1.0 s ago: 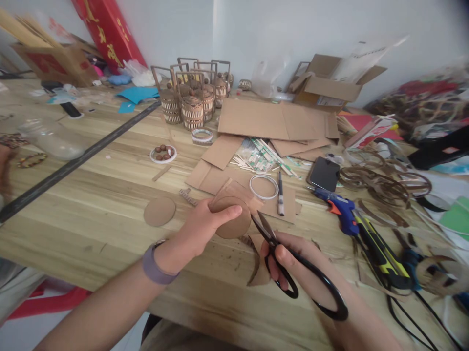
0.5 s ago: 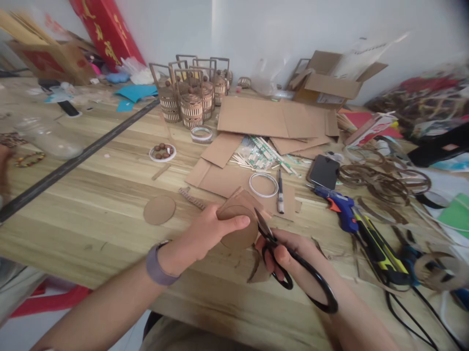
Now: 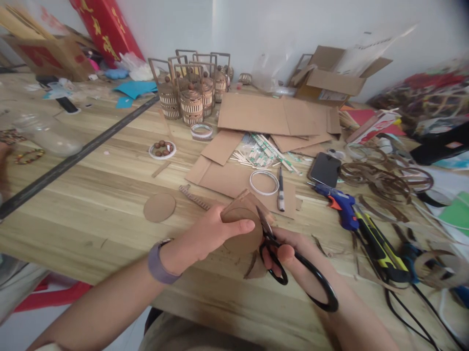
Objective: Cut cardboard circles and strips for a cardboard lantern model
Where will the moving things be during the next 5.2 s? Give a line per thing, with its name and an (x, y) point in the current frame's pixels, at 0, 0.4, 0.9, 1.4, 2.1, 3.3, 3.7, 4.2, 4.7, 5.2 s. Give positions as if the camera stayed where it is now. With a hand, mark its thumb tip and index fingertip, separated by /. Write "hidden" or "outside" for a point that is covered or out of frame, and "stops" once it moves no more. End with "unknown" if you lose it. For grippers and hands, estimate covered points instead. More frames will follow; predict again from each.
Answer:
left hand: (257, 222)/(247, 215) (259, 222)/(251, 217) (259, 224)/(256, 219) (258, 223)/(256, 218) (259, 223)/(257, 220) (257, 224)/(253, 217) (256, 225)/(251, 216) (258, 212)/(254, 208) (257, 217)/(250, 211) (258, 218)/(255, 214)
right hand: (283, 248)/(268, 262) (285, 251)/(268, 263) (281, 247)/(271, 264) (282, 247)/(272, 267) (283, 249)/(275, 270) (277, 244)/(263, 261) (276, 245)/(261, 261) (268, 243)/(255, 255) (277, 254)/(268, 268) (274, 249)/(262, 263)

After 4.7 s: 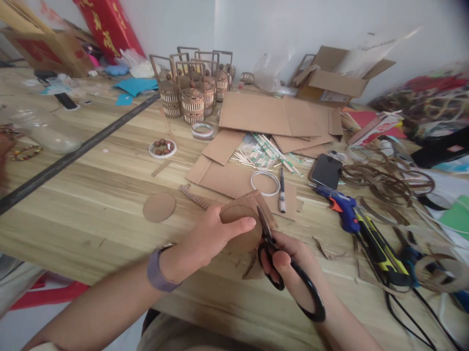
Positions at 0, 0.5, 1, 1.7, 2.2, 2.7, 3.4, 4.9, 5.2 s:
round brown cardboard piece: (242, 224) (242, 226) (242, 227) (243, 227) (242, 226) (245, 231) (244, 237) (243, 232) (242, 230)
left hand: (259, 219)/(251, 212) (260, 220)/(257, 216) (260, 221)/(256, 215) (260, 217)/(253, 215) (258, 217)/(249, 214) (261, 223)/(258, 221) (266, 228)/(260, 228) (258, 221)/(258, 222) (258, 220)/(256, 220)
right hand: (280, 258)/(269, 271) (277, 252)/(263, 266) (275, 251)/(264, 267) (270, 251)/(265, 268) (272, 256)/(263, 266) (282, 258)/(272, 272) (283, 258)/(266, 268) (289, 259)/(264, 261) (286, 261)/(266, 263)

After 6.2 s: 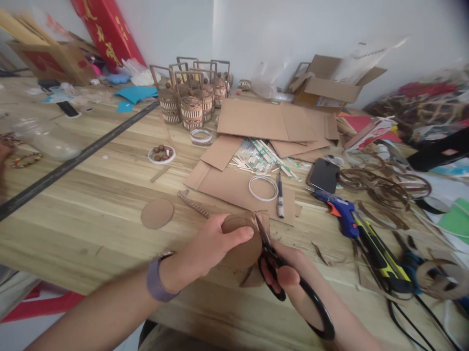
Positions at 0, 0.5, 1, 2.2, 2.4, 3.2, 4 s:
right hand: (289, 276)/(271, 281) (287, 271)/(270, 282) (286, 267)/(271, 282) (282, 289)/(269, 280) (278, 290)/(269, 280) (273, 279)/(267, 278) (275, 280)/(267, 278)

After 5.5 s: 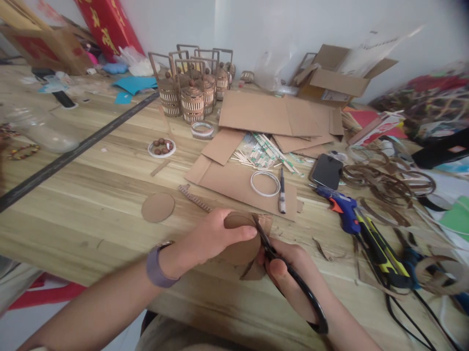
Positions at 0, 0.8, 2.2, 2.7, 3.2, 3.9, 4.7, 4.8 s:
right hand: (275, 266)/(266, 273) (286, 282)/(269, 274) (275, 269)/(265, 277) (275, 264)/(263, 274) (275, 263)/(265, 276) (271, 279)/(260, 270) (273, 271)/(262, 275) (273, 271)/(262, 276)

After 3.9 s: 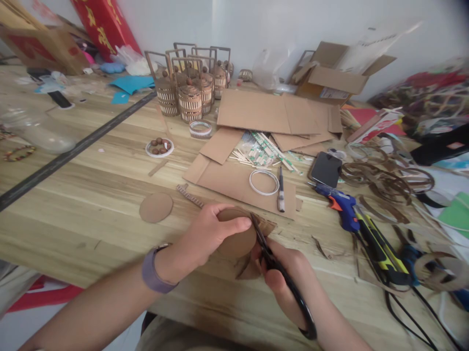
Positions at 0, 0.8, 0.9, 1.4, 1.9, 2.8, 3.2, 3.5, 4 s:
right hand: (269, 278)/(259, 269) (272, 271)/(262, 274) (272, 270)/(261, 275) (270, 268)/(262, 276) (268, 269)/(263, 277) (265, 268)/(256, 266) (266, 262)/(258, 270) (265, 259)/(262, 274) (264, 260)/(260, 280)

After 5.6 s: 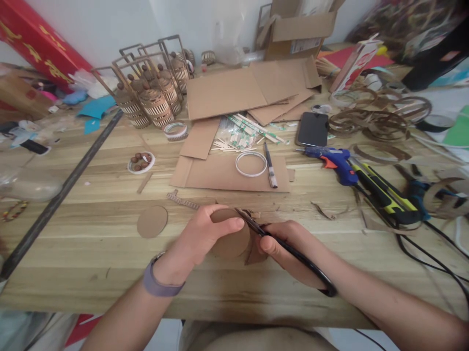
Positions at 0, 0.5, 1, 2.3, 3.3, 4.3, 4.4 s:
round brown cardboard piece: (229, 233) (232, 217) (230, 223) (228, 226) (230, 229) stops
left hand: (248, 220)/(244, 215) (246, 209)/(243, 204) (246, 209)/(239, 205) (245, 211)/(237, 208) (246, 215)/(241, 211) (249, 220)/(246, 213) (250, 221)/(247, 214)
right hand: (257, 242)/(261, 264) (258, 235)/(270, 248) (260, 242)/(269, 250) (264, 247)/(270, 253) (261, 241)/(269, 260) (261, 245)/(275, 254) (260, 244)/(275, 255)

